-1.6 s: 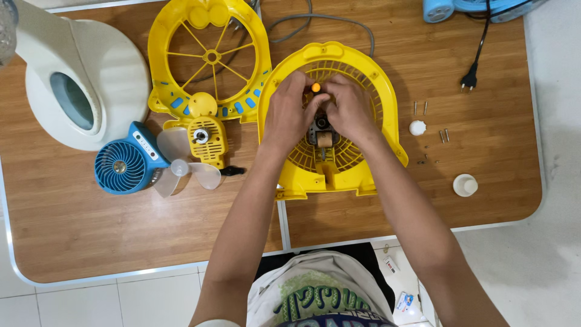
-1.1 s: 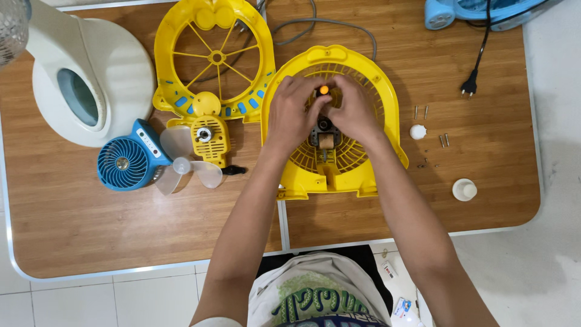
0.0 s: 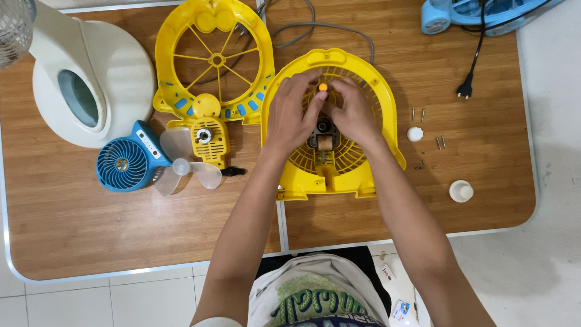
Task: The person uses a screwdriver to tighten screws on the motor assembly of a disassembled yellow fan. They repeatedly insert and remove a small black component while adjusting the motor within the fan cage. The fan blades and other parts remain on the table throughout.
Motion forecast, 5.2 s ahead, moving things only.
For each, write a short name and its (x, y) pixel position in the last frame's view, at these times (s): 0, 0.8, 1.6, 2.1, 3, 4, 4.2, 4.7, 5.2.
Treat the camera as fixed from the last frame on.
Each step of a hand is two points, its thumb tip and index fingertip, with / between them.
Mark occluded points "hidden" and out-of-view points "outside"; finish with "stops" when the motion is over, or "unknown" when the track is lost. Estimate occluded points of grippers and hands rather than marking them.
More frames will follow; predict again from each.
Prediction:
orange and black screwdriver: (322, 90) (325, 89) (324, 91) (320, 92) (318, 90) (284, 110) (274, 121) (257, 141) (258, 121)
yellow fan cage with motor: (329, 126) (329, 126) (329, 126) (329, 126) (329, 126) (329, 126) (329, 126) (328, 121) (330, 104)
left hand: (323, 95)/(318, 74) (322, 97)/(323, 74) (322, 99)/(322, 79) (320, 100)/(324, 81) (325, 99)/(322, 72) (301, 104)/(291, 80) (275, 136)/(257, 113) (269, 136)/(256, 124) (271, 118)/(258, 105)
right hand: (322, 103)/(322, 85) (324, 104)/(322, 86) (325, 105)/(323, 84) (326, 103)/(321, 90) (323, 104)/(323, 90) (354, 140)/(355, 124) (368, 151)/(370, 132) (368, 146)/(374, 126) (371, 128)/(377, 110)

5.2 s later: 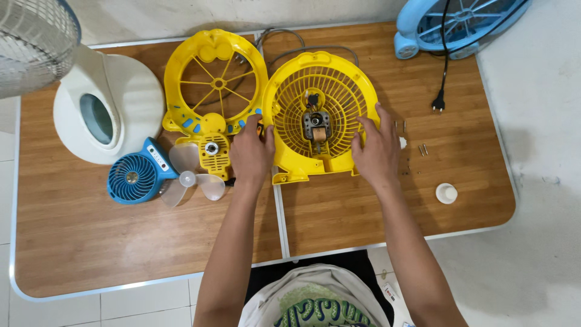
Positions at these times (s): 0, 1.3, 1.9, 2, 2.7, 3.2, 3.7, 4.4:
orange and black screwdriver: (260, 130) (256, 178) hidden hidden hidden hidden (241, 191) (241, 191)
metal motor rotor with shaft: (212, 148) (212, 148) (212, 148) (212, 148) (212, 148) (210, 147) (205, 146) (281, 141)
left hand: (270, 128)/(259, 118) (254, 190)/(253, 173) (258, 195)/(258, 178) (256, 193)/(257, 177) (217, 174)/(197, 154) (210, 151)/(203, 136) (210, 152)/(198, 134) (286, 154)/(278, 128)
right hand: (357, 135)/(361, 120) (257, 203)/(250, 197) (273, 196)/(265, 176) (272, 198)/(263, 175) (231, 182)/(219, 157) (225, 162)/(213, 139) (230, 143)/(219, 138) (294, 141)/(292, 138)

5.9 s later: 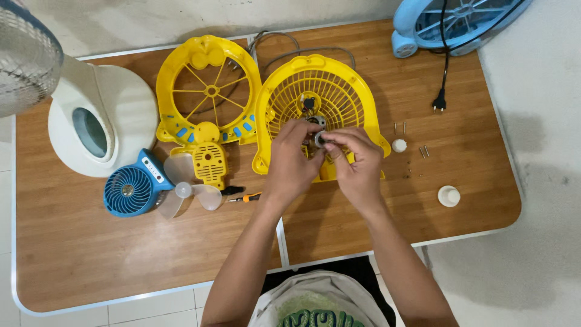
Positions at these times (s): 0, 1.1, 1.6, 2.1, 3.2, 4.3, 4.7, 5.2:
metal motor rotor with shaft: (320, 139) (310, 121) (311, 122) (313, 122) (315, 124) (313, 126) stops
left hand: (323, 150)/(319, 129) (310, 128)/(309, 115) (308, 126)/(311, 117) (309, 119)/(314, 114) (305, 127)/(306, 114) (307, 132)/(307, 117) (313, 140)/(308, 118) (313, 141)/(306, 123)
right hand: (327, 143)/(325, 135) (315, 119)/(313, 114) (316, 120)/(313, 115) (317, 123)/(314, 117) (326, 130)/(320, 116) (325, 135)/(319, 121) (327, 132)/(318, 118) (325, 130)/(316, 123)

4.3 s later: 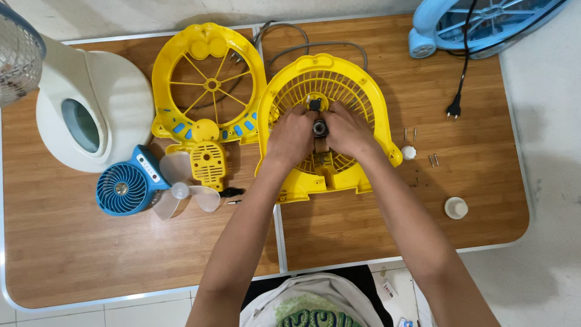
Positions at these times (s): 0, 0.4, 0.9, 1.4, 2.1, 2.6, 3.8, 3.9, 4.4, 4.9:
left hand: (313, 136)/(314, 119) (318, 144)/(314, 120) (319, 145)/(311, 125) (320, 146)/(313, 126) (316, 134)/(311, 125) (317, 135)/(311, 128) (315, 132)/(314, 124) (314, 132)/(314, 124) (311, 129)/(317, 120) (310, 125)/(313, 111)
right hand: (331, 139)/(326, 122) (333, 135)/(325, 118) (332, 132)/(322, 124) (328, 132)/(324, 128) (329, 130)/(324, 124) (328, 129)/(325, 124) (326, 128)/(322, 123) (326, 128)/(323, 124) (327, 128)/(323, 122) (326, 115)/(323, 99)

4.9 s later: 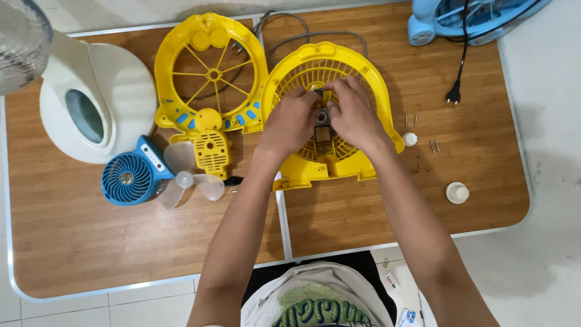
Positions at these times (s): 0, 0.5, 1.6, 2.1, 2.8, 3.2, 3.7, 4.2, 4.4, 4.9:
small black motor bracket: (233, 181) hidden hidden (222, 180) (236, 153) (298, 134) (329, 119) (326, 117) stops
left hand: (315, 114)/(319, 101) (256, 131)/(257, 120) (219, 183)/(220, 182) (219, 183)/(217, 177) (233, 160)/(230, 151) (295, 143)/(294, 126) (316, 128)/(320, 113) (315, 124)/(319, 111) stops
right hand: (331, 105)/(328, 89) (270, 132)/(262, 116) (242, 189)/(238, 179) (239, 182)/(234, 172) (243, 155)/(242, 148) (312, 134)/(310, 127) (336, 125)/(335, 109) (333, 123)/(332, 109) stops

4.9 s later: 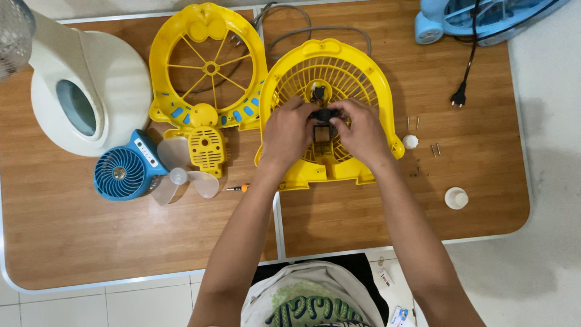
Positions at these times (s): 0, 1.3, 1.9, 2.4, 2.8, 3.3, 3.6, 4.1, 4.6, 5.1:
yellow fan cage with motor: (327, 115) (327, 115) (327, 115) (327, 115) (327, 115) (328, 121) (328, 123) (329, 125) stops
small black motor bracket: (325, 114) (321, 117) (321, 116) (323, 116) (323, 119) (321, 121) (322, 123) (325, 127) stops
left hand: (314, 121)/(318, 111) (302, 122)/(308, 117) (301, 125)/(306, 121) (300, 121)/(304, 115) (305, 126)/(306, 116) (304, 120)/(310, 114) (308, 124)/(313, 115) (309, 127)/(310, 120) (309, 128)/(315, 125) (306, 127)/(311, 127)
right hand: (331, 120)/(331, 107) (336, 122)/(332, 114) (338, 124)/(331, 115) (345, 115)/(340, 103) (337, 117)/(333, 110) (329, 120)/(327, 119) (333, 123)/(327, 114) (333, 128)/(328, 116) (334, 131)/(330, 113) (337, 130)/(333, 125)

